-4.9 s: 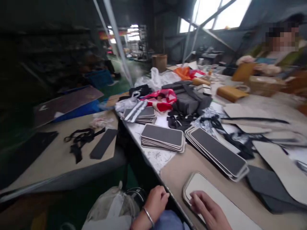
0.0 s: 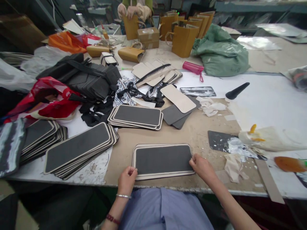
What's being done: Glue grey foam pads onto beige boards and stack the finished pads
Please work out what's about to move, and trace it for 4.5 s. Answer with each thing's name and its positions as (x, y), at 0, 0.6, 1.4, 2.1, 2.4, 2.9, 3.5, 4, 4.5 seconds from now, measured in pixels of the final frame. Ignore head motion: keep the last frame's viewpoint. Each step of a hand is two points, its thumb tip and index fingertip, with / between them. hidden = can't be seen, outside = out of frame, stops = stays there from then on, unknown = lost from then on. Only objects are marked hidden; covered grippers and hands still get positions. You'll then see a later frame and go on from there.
left hand: (136, 169)/(136, 174) (134, 170)/(134, 173) (133, 169)/(131, 173) (155, 162)/(154, 150) (155, 163)/(155, 150) (154, 163)/(155, 150) (134, 159)/(132, 150) (154, 186)/(161, 183) (125, 158)/(134, 157)
right hand: (192, 160)/(192, 163) (191, 159)/(193, 163) (191, 160)/(192, 163) (191, 161)/(192, 163) (194, 154)/(191, 151) (188, 153)/(189, 149) (181, 161)/(184, 168) (180, 167)/(187, 165) (182, 166)/(185, 174)

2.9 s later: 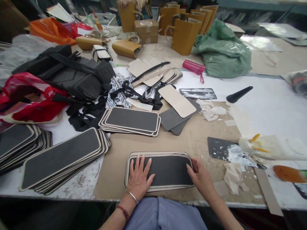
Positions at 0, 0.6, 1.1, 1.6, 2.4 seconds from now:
grey foam pad: (161, 171) (161, 173) (163, 173) (156, 181) (142, 164)
beige board: (161, 172) (161, 173) (163, 174) (157, 182) (144, 164)
left hand: (150, 174)/(151, 160) (127, 171)/(125, 161) (149, 207)/(157, 202) (115, 174)/(126, 171) (114, 164)/(115, 158)
right hand: (187, 165)/(188, 159) (179, 174)/(182, 181) (179, 182)/(185, 178) (181, 185)/(184, 192) (171, 161)/(170, 172)

